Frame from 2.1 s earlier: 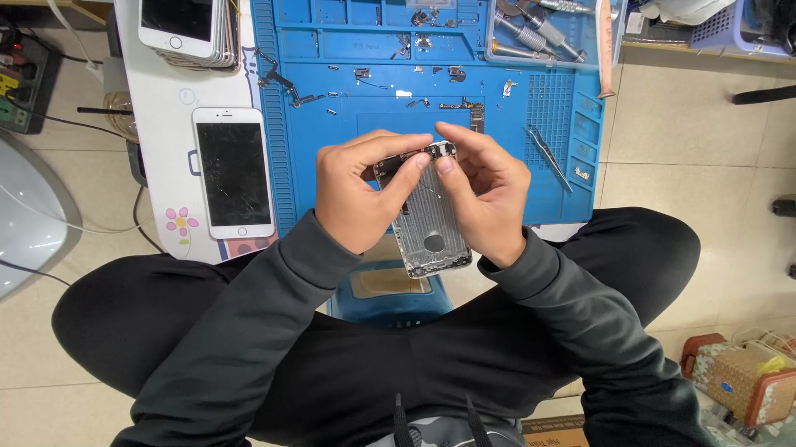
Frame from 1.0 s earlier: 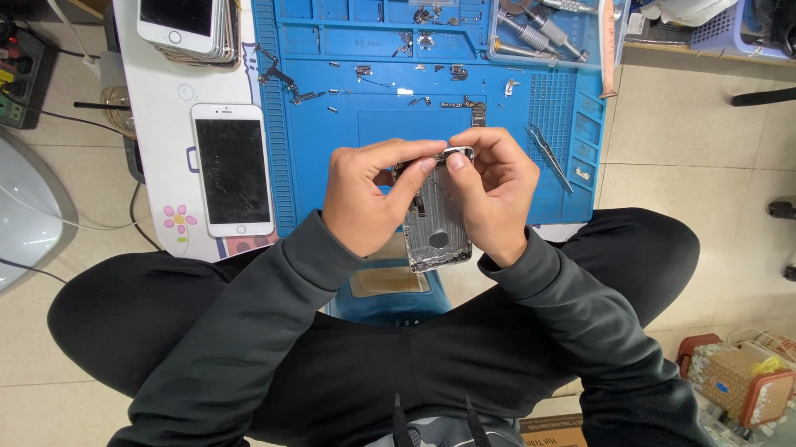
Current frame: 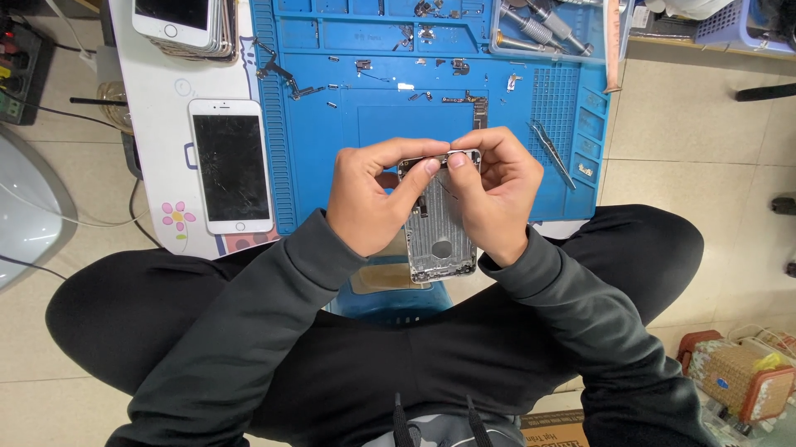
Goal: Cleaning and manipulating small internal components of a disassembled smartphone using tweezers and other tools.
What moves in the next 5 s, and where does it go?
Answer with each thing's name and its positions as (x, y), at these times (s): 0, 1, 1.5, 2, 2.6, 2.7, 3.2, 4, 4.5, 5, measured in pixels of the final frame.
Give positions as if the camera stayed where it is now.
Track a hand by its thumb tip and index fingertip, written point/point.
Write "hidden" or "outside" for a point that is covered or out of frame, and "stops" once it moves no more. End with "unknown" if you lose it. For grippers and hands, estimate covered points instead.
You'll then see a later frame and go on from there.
silver phone back housing: (440, 216) (444, 210) (432, 209) (428, 210) stops
left hand: (435, 159)/(446, 142) (424, 156)/(441, 136) (409, 141)/(430, 122) (413, 144)/(429, 127) (412, 138)/(428, 123) (413, 142)/(429, 127) (422, 161)/(422, 134) (409, 146)/(427, 122) (406, 143)/(431, 118) (406, 138)/(432, 123)
right hand: (457, 150)/(457, 145) (467, 147)/(469, 144) (459, 144)/(453, 114) (456, 145)/(449, 124) (461, 146)/(445, 124) (463, 148)/(446, 125) (456, 152)/(441, 130) (462, 144)/(445, 124) (467, 140)/(450, 119) (464, 150)/(448, 128)

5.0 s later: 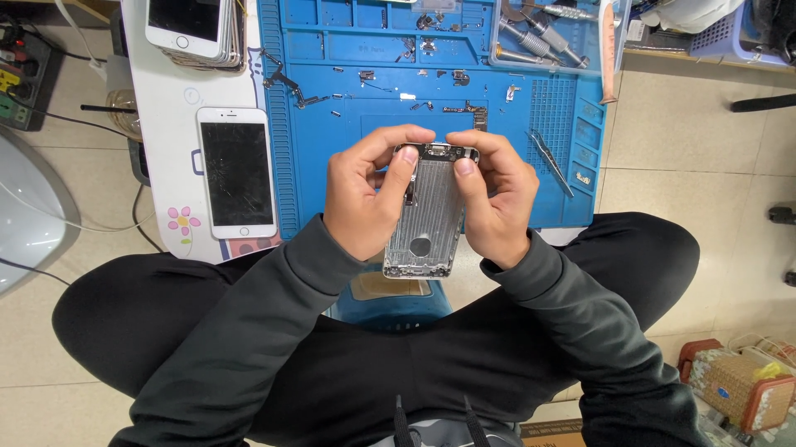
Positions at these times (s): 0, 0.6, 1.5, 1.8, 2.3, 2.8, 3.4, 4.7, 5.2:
silver phone back housing: (427, 211) (435, 216) (437, 223) (435, 223) (435, 222) (434, 220) (426, 211) (425, 214) (425, 219)
left hand: (409, 145)/(434, 131) (427, 160)/(441, 143) (438, 170)/(447, 153) (433, 168)/(439, 155) (437, 170)/(443, 151) (430, 179)/(439, 147) (425, 157)/(424, 139) stops
right hand: (465, 157)/(449, 136) (454, 157)/(450, 136) (452, 171)/(450, 163) (454, 170)/(445, 161) (457, 166)/(447, 157) (454, 160)/(443, 153) (453, 162)/(440, 137) (465, 155)/(442, 136) (463, 155)/(444, 141)

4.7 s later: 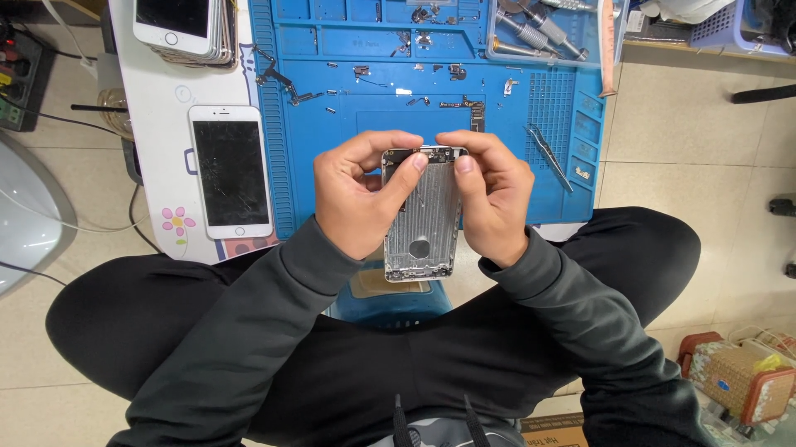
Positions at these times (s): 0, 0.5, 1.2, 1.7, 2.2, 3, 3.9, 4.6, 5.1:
silver phone back housing: (422, 214) (422, 218) (421, 220) (419, 219) (438, 197) (441, 203) (437, 206) (435, 207) (441, 205)
left hand: (420, 157)/(419, 141) (420, 155)/(418, 140) (419, 161)/(420, 146) (420, 157)/(422, 142) (418, 151)/(416, 119) (436, 173)/(439, 130) (433, 171)/(443, 133) (432, 180)/(448, 137) (440, 181)/(453, 135)
right hand: (462, 153)/(438, 133) (460, 152)/(440, 138) (444, 164)/(442, 149) (447, 156)/(433, 145) (477, 138)/(465, 120) (446, 146)/(457, 139) (447, 146)/(444, 157) (433, 161)/(442, 162) (444, 158)/(460, 160)

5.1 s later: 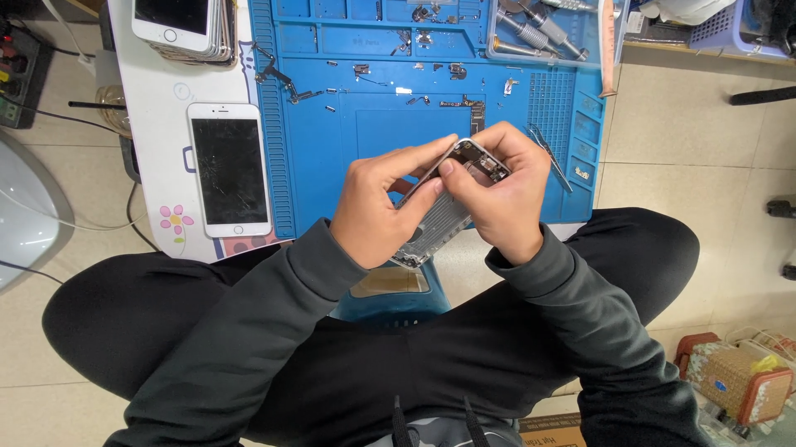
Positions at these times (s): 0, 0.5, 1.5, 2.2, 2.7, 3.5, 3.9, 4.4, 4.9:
silver phone back housing: (442, 205) (445, 197) (442, 202) (429, 201) stops
left hand: (441, 181)/(454, 135) (432, 172)/(450, 150) (427, 179)/(454, 156) (424, 171)/(443, 154) (421, 173)/(439, 158) (421, 170)/(435, 157) (421, 172)/(439, 157) (425, 175)/(445, 162) (424, 176)/(447, 161)
right hand: (444, 158)/(461, 159) (437, 158)/(465, 152) (444, 169)/(464, 148) (437, 167)/(454, 147) (455, 150)/(446, 150) (463, 139)/(441, 138) (445, 156)/(442, 141) (442, 168)/(446, 158) (443, 175)/(454, 156)

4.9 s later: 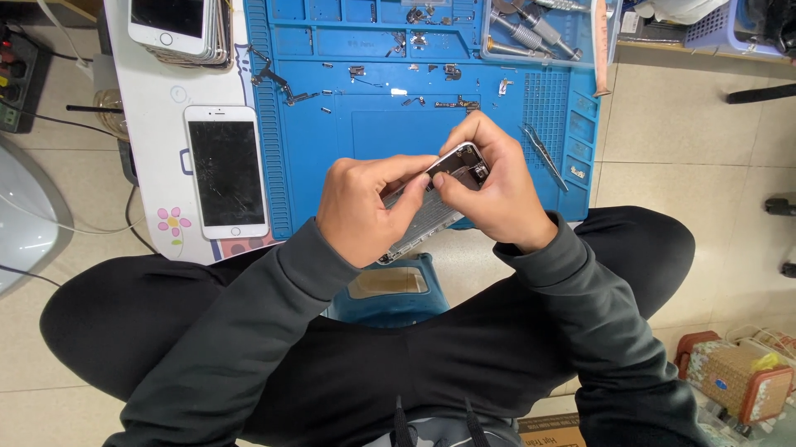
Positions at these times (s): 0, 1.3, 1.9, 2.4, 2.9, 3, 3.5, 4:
silver phone back housing: (422, 204) (422, 207) (420, 208) (418, 183) (415, 209) (414, 212) (413, 215) (406, 221)
left hand: (418, 175)/(441, 160) (420, 182)/(448, 163) (422, 168)/(441, 153) (401, 141)/(414, 121) (410, 154)/(419, 147) (408, 155)/(416, 162) (400, 146)/(407, 171) (417, 160)/(407, 154)
right hand: (438, 174)/(448, 155) (439, 175)/(455, 161) (437, 159)/(437, 153) (470, 133)/(451, 110) (439, 155)/(426, 138) (437, 157)/(424, 141) (445, 160)/(429, 133) (439, 171)/(421, 148)

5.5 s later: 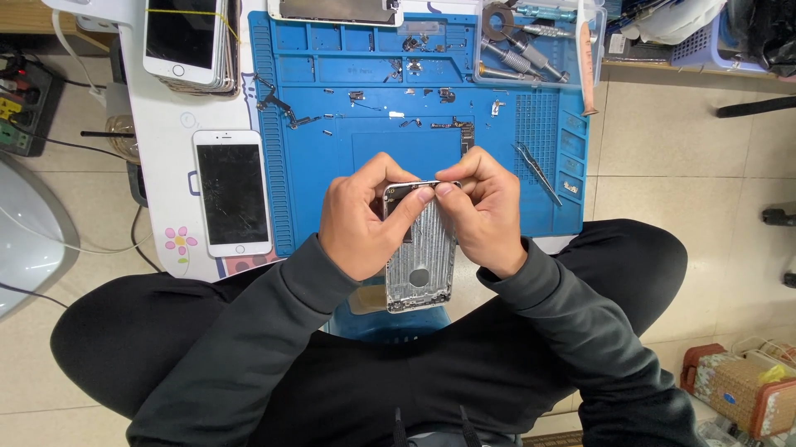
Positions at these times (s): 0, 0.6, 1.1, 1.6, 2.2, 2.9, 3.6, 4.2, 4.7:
silver phone back housing: (419, 246) (408, 220) (398, 156) (381, 167) stops
curved metal tweezers: (539, 174) (539, 174) (539, 174) (539, 174) (539, 174) (544, 172) (495, 210) (492, 167) (487, 153)
left hand: (426, 187)/(415, 190) (424, 180)/(409, 155) (402, 191)/(393, 118) (381, 199)/(394, 142) (384, 198)/(395, 141) (386, 199)/(401, 141) (412, 200)/(421, 173) (411, 194)/(418, 168) (410, 193)/(419, 169)
right hand: (444, 184)/(442, 178) (446, 166)/(445, 155) (455, 158)/(466, 141) (560, 103)/(561, 96) (587, 79)/(588, 68) (541, 179)/(540, 162) (468, 209)/(488, 198) (476, 145)/(457, 145) (474, 154)/(481, 151)

